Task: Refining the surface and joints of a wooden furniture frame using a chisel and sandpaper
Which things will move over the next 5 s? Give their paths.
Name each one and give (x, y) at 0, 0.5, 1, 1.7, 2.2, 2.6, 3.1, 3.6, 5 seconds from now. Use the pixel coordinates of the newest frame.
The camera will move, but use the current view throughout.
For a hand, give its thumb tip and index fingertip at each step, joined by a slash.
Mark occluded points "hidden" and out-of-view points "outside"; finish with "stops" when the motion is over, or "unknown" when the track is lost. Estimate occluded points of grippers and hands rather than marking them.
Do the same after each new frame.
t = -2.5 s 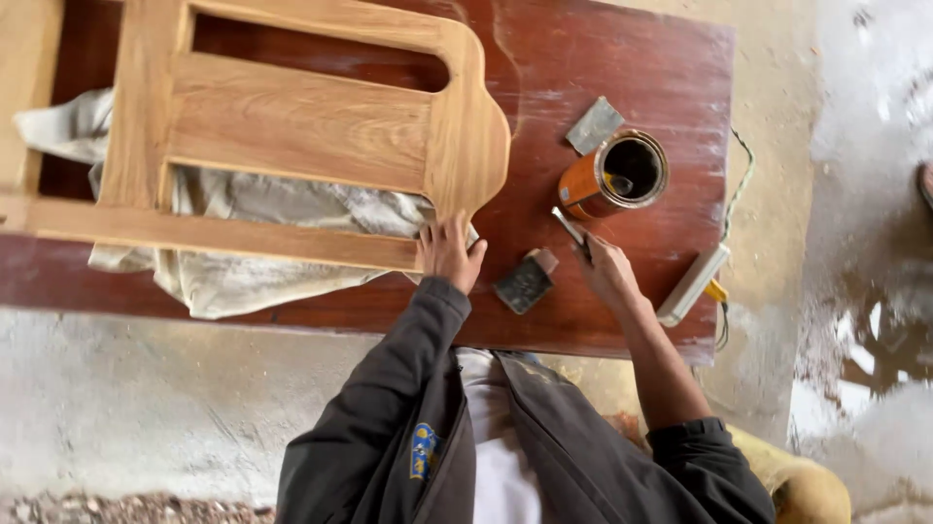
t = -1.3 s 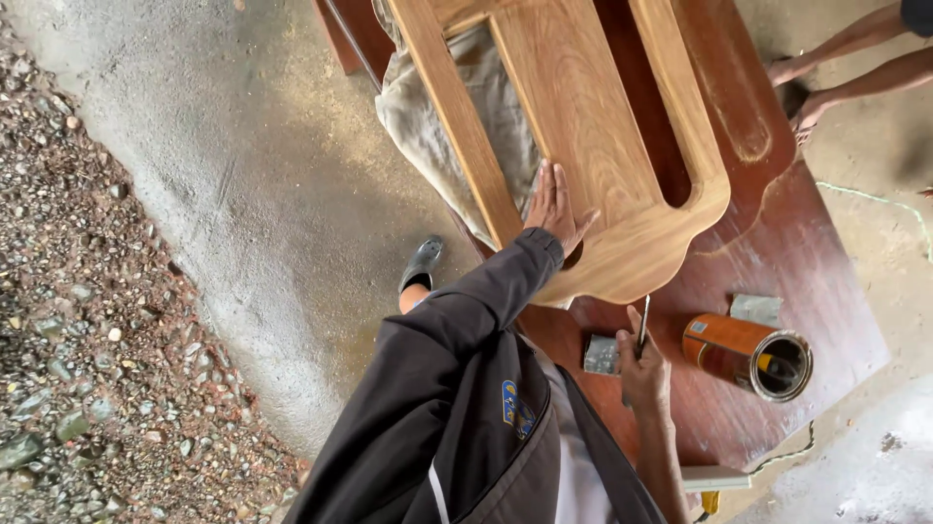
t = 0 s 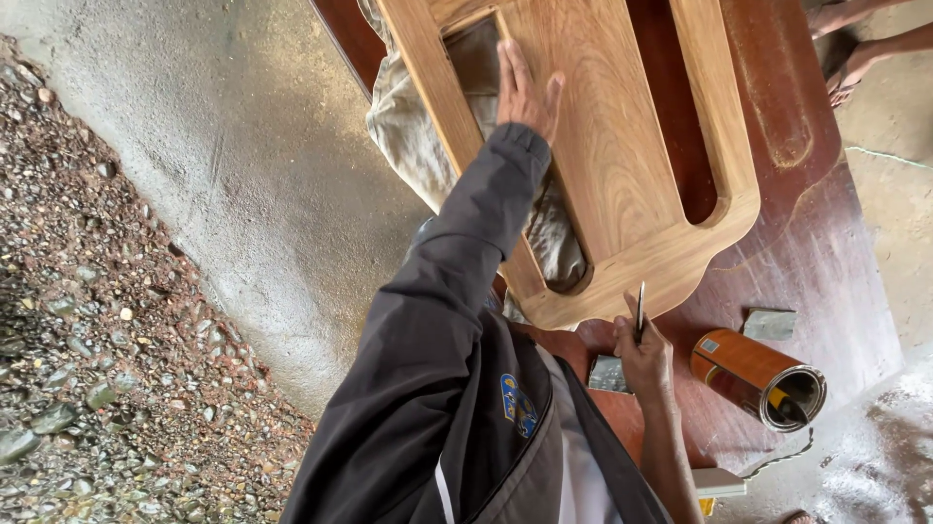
black-handled steel chisel: (639, 320) (628, 333) (602, 324) (639, 266) (623, 206) (600, 168) (581, 155) (568, 145) (565, 128)
left hand: (559, 77)/(510, 44) (583, 140)/(533, 106) (564, 92)/(512, 55) (586, 163)/(536, 124) (583, 151)/(537, 113) (566, 142)/(537, 106) (552, 144)/(536, 110) (543, 107)/(536, 106) (532, 94)/(528, 95)
right hand: (621, 319)/(626, 295) (608, 338)/(614, 314) (589, 332)/(596, 296) (653, 274)/(621, 267) (621, 235)/(627, 204) (602, 200)/(609, 166) (583, 187)/(590, 158) (576, 176)/(580, 149) (575, 161)/(576, 132)

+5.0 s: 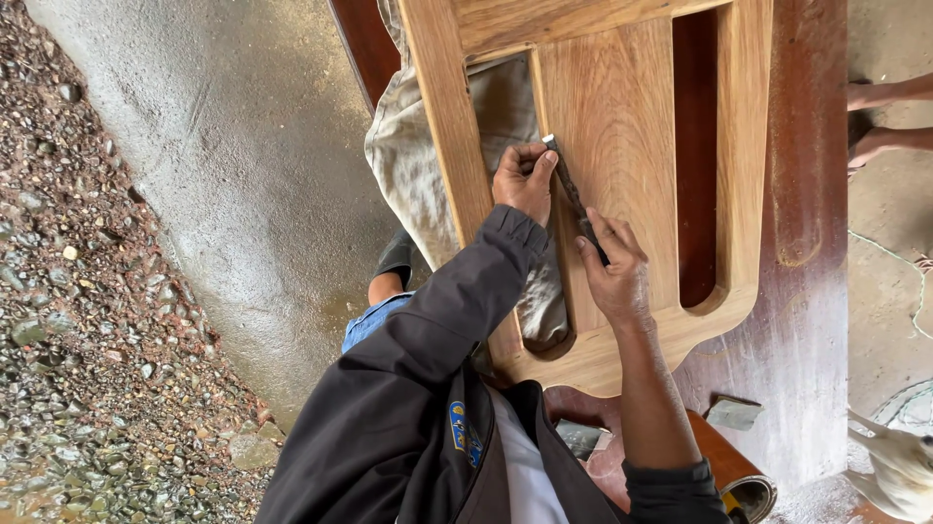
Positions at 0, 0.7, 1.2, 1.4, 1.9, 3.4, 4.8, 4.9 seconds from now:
black-handled steel chisel: (576, 202) (610, 211) (576, 267) (576, 262) (578, 248) (581, 253) (583, 281) (581, 277)
left hand: (548, 152)/(544, 152) (550, 153)/(540, 141) (550, 205)/(546, 194) (553, 205)/(550, 201) (552, 187)/(549, 190) (555, 198)/(547, 198) (551, 169)/(545, 164) (551, 181)/(543, 169)
right hand: (579, 239)/(587, 210) (607, 253)/(619, 225) (577, 301)/(590, 276) (578, 295)/(589, 269) (578, 279)/(589, 254) (584, 285)/(591, 262) (580, 323)/(597, 293) (581, 316)/(595, 289)

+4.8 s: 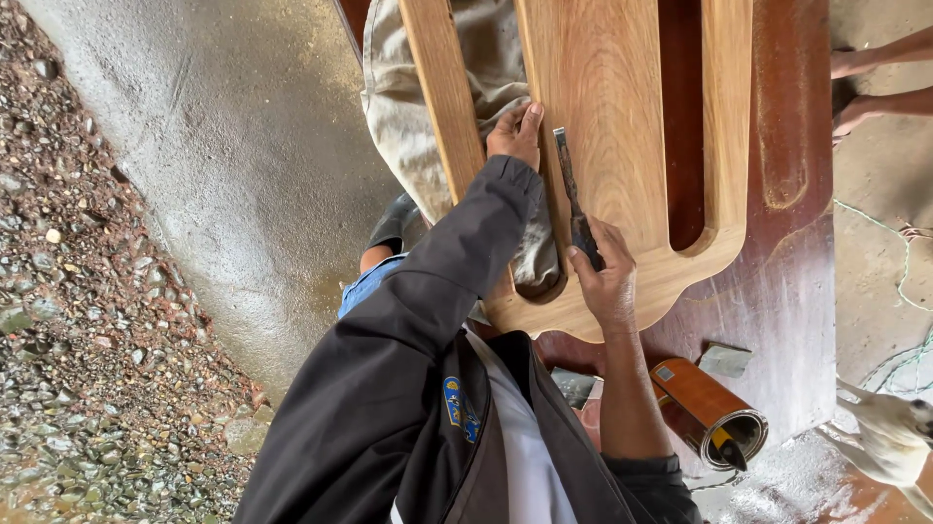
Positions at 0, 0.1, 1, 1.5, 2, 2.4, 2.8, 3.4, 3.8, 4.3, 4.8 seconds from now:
black-handled steel chisel: (574, 202) (572, 199) (566, 181) (566, 170) (568, 189) (567, 188) (567, 165) (564, 192) (563, 187) (562, 180) (566, 190)
left hand: (541, 104)/(534, 102) (541, 115)/(532, 106) (542, 127)/(536, 131) (539, 117)/(536, 119) (544, 137)/(539, 140) (544, 137)/(539, 138) (540, 108)/(535, 113) (545, 139)/(539, 140) (538, 133)/(536, 134) (543, 127)/(536, 128) (544, 138)/(538, 138)
right hand: (573, 246)/(589, 213) (573, 239)/(587, 210) (568, 218)/(579, 191) (568, 207)/(579, 181) (568, 225)/(580, 199) (569, 224)/(580, 198) (568, 198)/(578, 171) (565, 228)/(577, 202) (565, 223)/(578, 199) (562, 216)/(575, 190) (568, 226)/(579, 200)

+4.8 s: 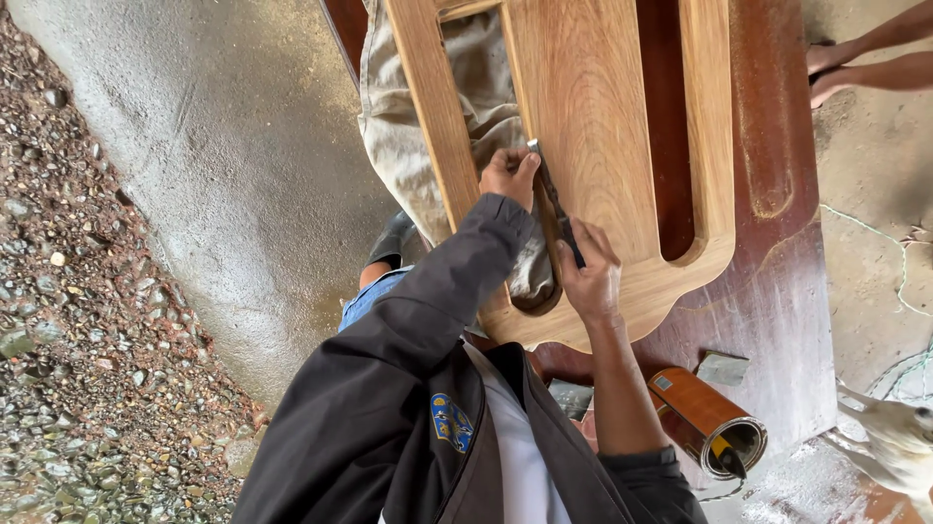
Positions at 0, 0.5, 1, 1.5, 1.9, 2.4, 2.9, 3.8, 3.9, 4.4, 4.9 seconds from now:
black-handled steel chisel: (557, 207) (556, 196) (556, 192) (579, 180) (574, 262) (570, 267) (566, 248) (559, 230) (558, 225) (552, 216) (555, 233)
left hand: (535, 157)/(530, 157) (533, 145)/(529, 147) (532, 140)/(527, 144) (536, 136)/(521, 138) (544, 213)/(532, 190) (555, 222)/(526, 216) (543, 200)/(539, 196) (539, 181)/(534, 178) (536, 176)/(532, 172) (534, 169)/(531, 164) (541, 186)/(537, 183)
right hand: (560, 241)/(569, 216) (559, 230)/(570, 204) (559, 227)/(569, 201) (574, 214)/(589, 191) (576, 292)/(587, 270) (572, 295)/(584, 273) (567, 278)/(578, 257) (560, 261)/(572, 241) (559, 255)/(571, 236) (556, 248)/(568, 228) (556, 267)/(568, 247)

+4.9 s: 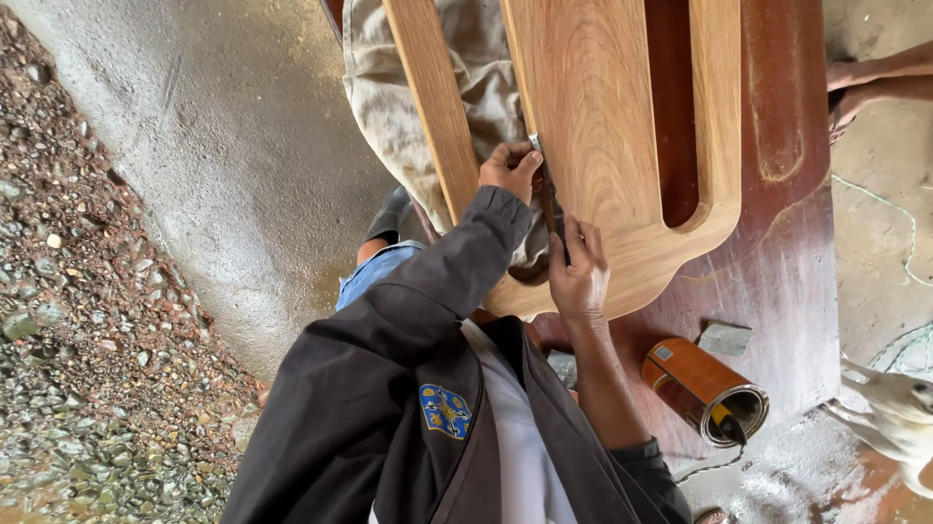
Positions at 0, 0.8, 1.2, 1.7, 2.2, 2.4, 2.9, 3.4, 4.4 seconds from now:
black-handled steel chisel: (553, 201) (549, 181) (550, 192) (546, 163) (591, 206) (601, 243) (597, 287) (613, 280) (633, 371)
left hand: (539, 154)/(535, 150) (536, 132)/(530, 128) (538, 146)/(531, 141) (530, 115)/(525, 113) (527, 102)/(527, 118) (539, 158)/(537, 171) (519, 91)/(515, 103) (574, 136)/(510, 88) (589, 203)/(539, 158)
right hand: (553, 236)/(566, 215) (550, 216)/(563, 194) (554, 226)/(566, 202) (548, 197)/(561, 174) (587, 242)/(603, 221) (596, 279)/(614, 259) (586, 321)/(609, 305) (591, 313)/(622, 296) (614, 396)/(640, 381)

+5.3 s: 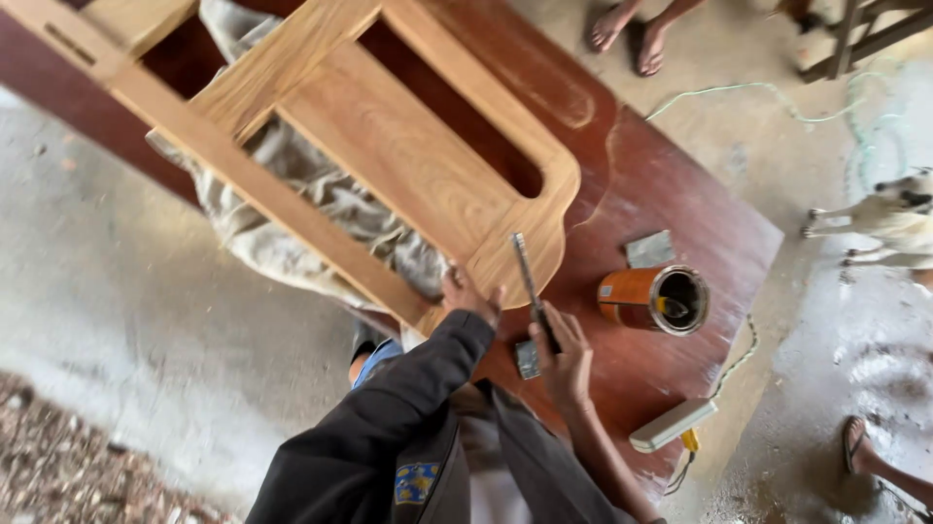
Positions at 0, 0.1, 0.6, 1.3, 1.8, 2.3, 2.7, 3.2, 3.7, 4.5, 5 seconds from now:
black-handled steel chisel: (532, 294) (533, 297) (523, 295) (523, 291) (513, 287) (502, 295) (517, 311) (490, 293) (510, 293) (516, 307) (494, 289)
left hand: (499, 294)/(459, 267) (504, 306)/(464, 272) (499, 284)/(451, 252) (477, 263)/(427, 236) (495, 306)/(464, 272) (487, 305)/(467, 278) (463, 264)/(421, 236) (468, 274)/(429, 238) (493, 302)/(461, 265) (428, 212)/(382, 201) (421, 212)/(374, 198)
right hand: (534, 323)/(544, 302) (534, 323)/(545, 304) (524, 324)/(535, 303) (528, 317)/(536, 298) (516, 312)/(525, 295) (510, 321)/(516, 299) (519, 331)/(518, 310) (487, 313)/(486, 309) (515, 315)/(515, 291) (523, 331)/(523, 307) (499, 311)/(500, 285)

